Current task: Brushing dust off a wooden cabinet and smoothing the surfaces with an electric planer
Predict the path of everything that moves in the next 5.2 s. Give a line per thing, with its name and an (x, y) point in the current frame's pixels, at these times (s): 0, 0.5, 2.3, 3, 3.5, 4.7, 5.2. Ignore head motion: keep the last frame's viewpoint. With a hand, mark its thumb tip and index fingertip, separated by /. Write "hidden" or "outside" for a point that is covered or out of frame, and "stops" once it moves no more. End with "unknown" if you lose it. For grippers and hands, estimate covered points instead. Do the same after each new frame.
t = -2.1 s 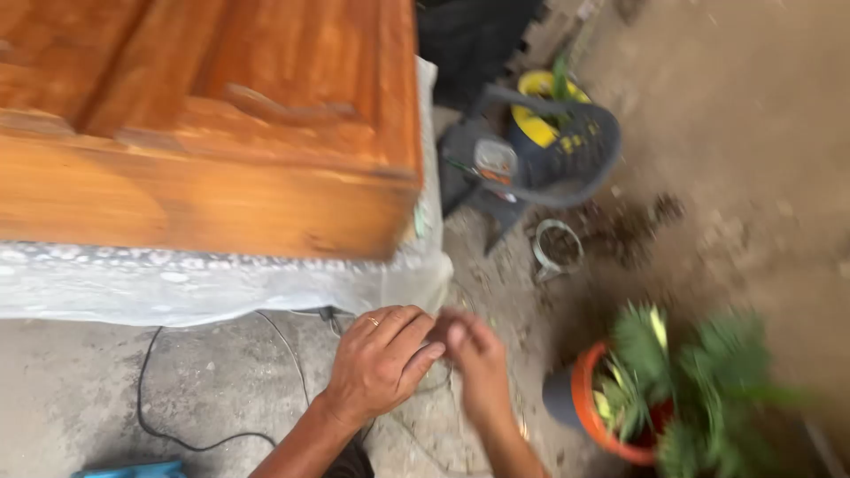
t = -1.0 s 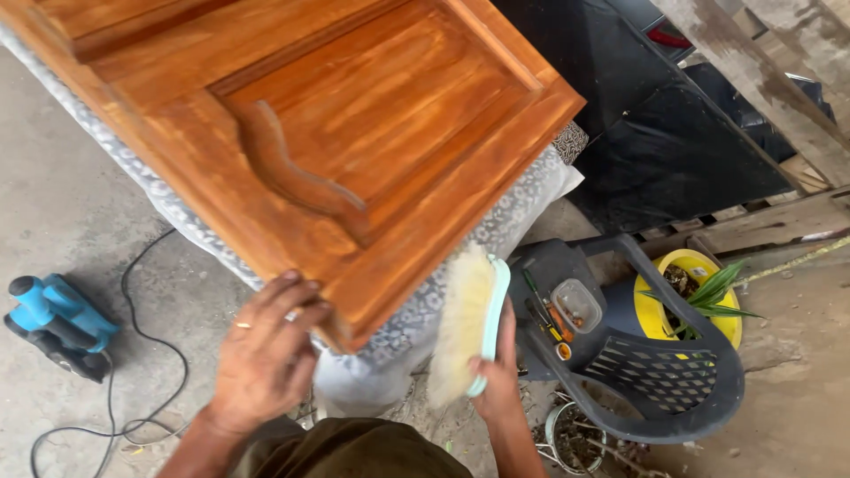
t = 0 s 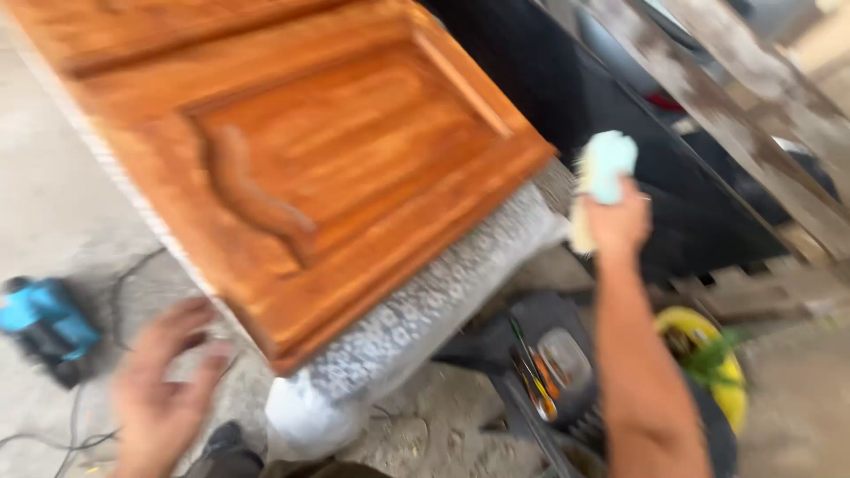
mint green scrub brush: (604, 179) (443, 88) (488, 6) (359, 366) (436, 84) (461, 105) (145, 371)
left hand: (221, 347)/(220, 320) (208, 378)/(211, 374) (160, 311)/(149, 296) outside outside/(27, 306) (256, 316)/(256, 290) (130, 334)/(110, 271)
right hand: (567, 203)/(596, 180) (425, 146)/(441, 117) (494, 36)/(497, 10) (390, 383)/(393, 347) (418, 134)/(433, 95) (489, 137)/(481, 110) (245, 402)/(211, 361)

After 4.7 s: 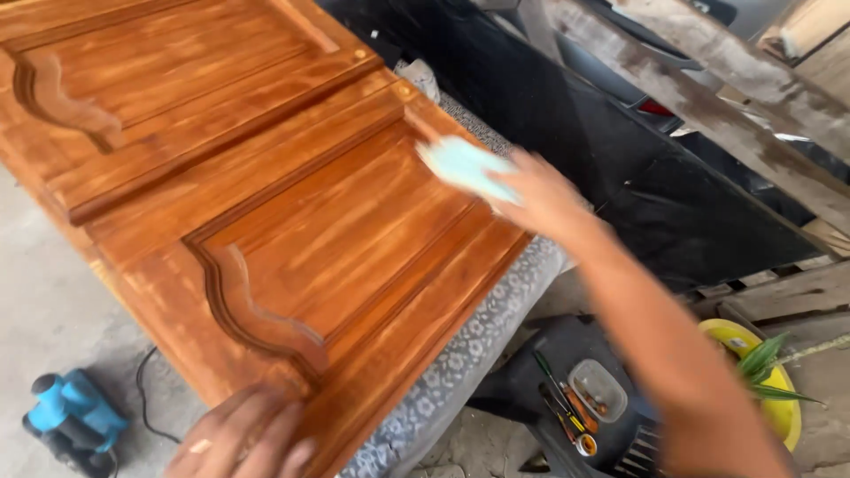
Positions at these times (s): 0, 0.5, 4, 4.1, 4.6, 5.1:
mint green scrub brush: (467, 170) outside outside outside outside outside
left hand: (289, 433)/(287, 402) outside/(148, 442) outside outside outside outside
right hand: (499, 196)/(487, 170) outside/(250, 476) outside outside/(89, 4) outside (14, 225)/(19, 182)

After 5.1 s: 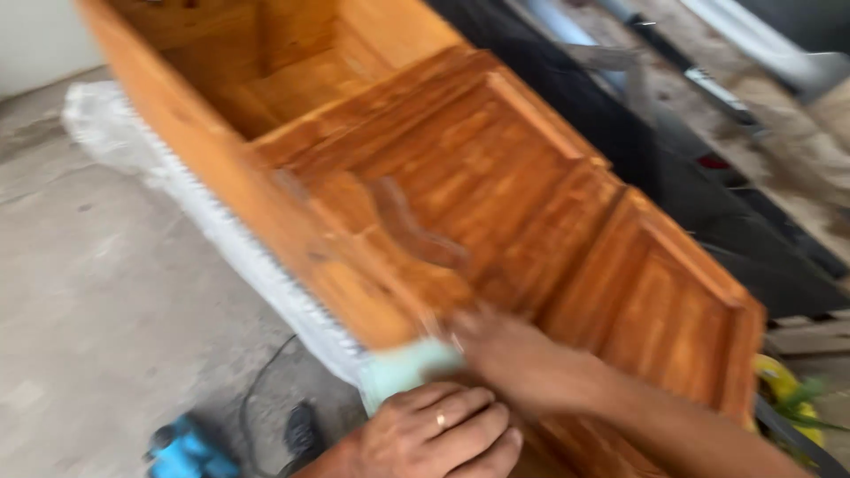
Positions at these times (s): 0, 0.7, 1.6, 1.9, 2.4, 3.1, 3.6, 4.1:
mint green scrub brush: (409, 369) (519, 178) (550, 90) (319, 213) (359, 172) (287, 191) (239, 149) (531, 50)
left hand: (513, 443)/(519, 439) (554, 421)/(550, 397) (401, 277)/(410, 275) (481, 309)/(476, 297) (494, 340)/(490, 323) outside outside (211, 22)/(246, 8)
right hand: (449, 391)/(431, 343) (542, 196)/(552, 180) (535, 118)/(545, 118) (362, 215)/(350, 178) (400, 197)/(399, 179) (327, 218)/(305, 178) (301, 123)/(324, 101) (528, 69)/(545, 50)

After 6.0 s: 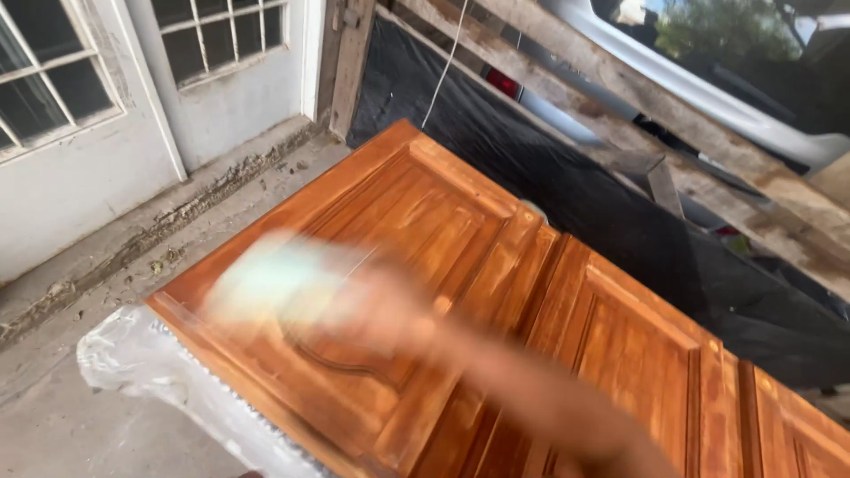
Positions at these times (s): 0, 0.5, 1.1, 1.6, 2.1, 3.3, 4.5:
mint green scrub brush: (276, 285) (216, 256) (186, 278) outside (204, 309) (403, 166) (391, 104)
right hand: (335, 342)/(323, 302) (315, 282)/(248, 267) (243, 283)/(232, 254) outside (229, 397)/(235, 354) (393, 183)/(410, 174) (369, 104)/(389, 105)

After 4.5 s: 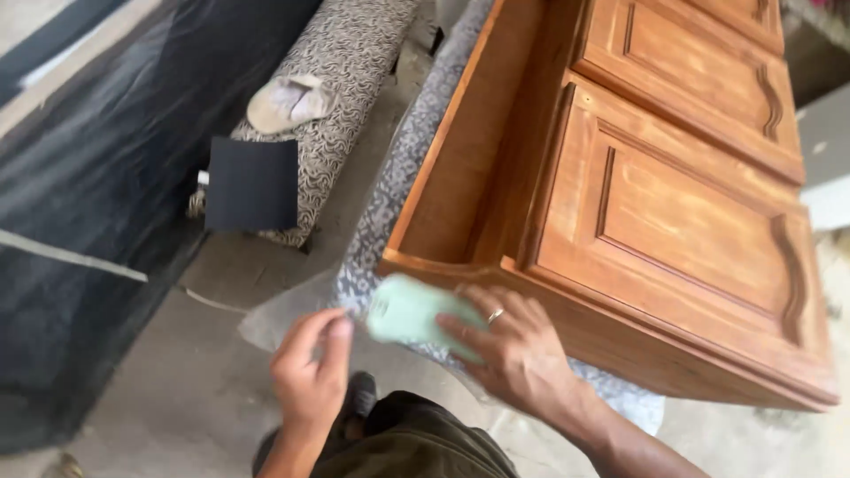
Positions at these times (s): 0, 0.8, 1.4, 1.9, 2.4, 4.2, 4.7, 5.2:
mint green scrub brush: (422, 316) (475, 158) (449, 234) (462, 182) (501, 64) (483, 69) (472, 151) (537, 173)
left hand: (346, 320)/(348, 310) (354, 161)/(362, 124) (269, 125)/(283, 103) (316, 151)/(336, 133) (447, 129)/(466, 101) (380, 132)/(379, 142) (373, 151)/(381, 146) (337, 164)/(333, 158)
right hand: (454, 352)/(446, 316) (448, 185)/(512, 155) (432, 235)/(451, 244) (458, 173)/(464, 178) (495, 84)/(518, 66) (474, 72)/(477, 76) (466, 154)/(467, 156) (487, 175)/(495, 174)

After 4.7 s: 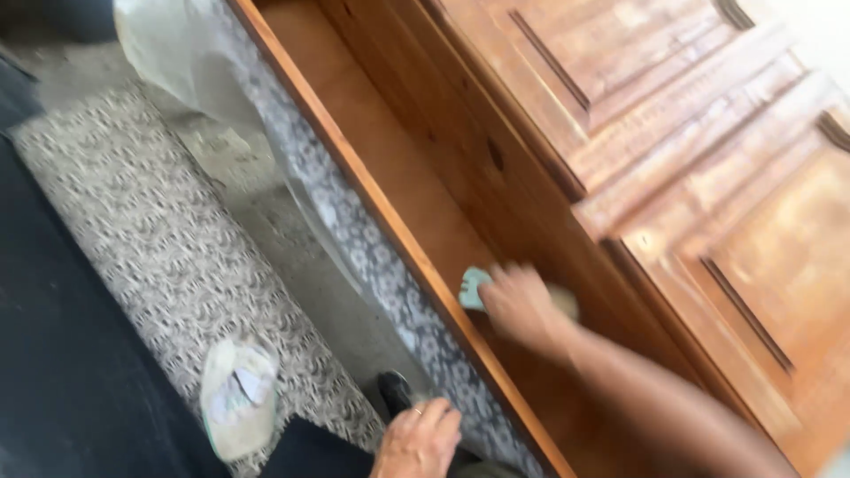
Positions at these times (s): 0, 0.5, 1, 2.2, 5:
mint green scrub brush: (489, 291) (589, 275) (436, 69) (524, 466) outside
left hand: (458, 434)/(455, 419) outside (426, 460)/(423, 470) outside (502, 400)/(500, 402)
right hand: (490, 302)/(493, 302) (539, 310)/(540, 298) (419, 75)/(398, 58) outside outside

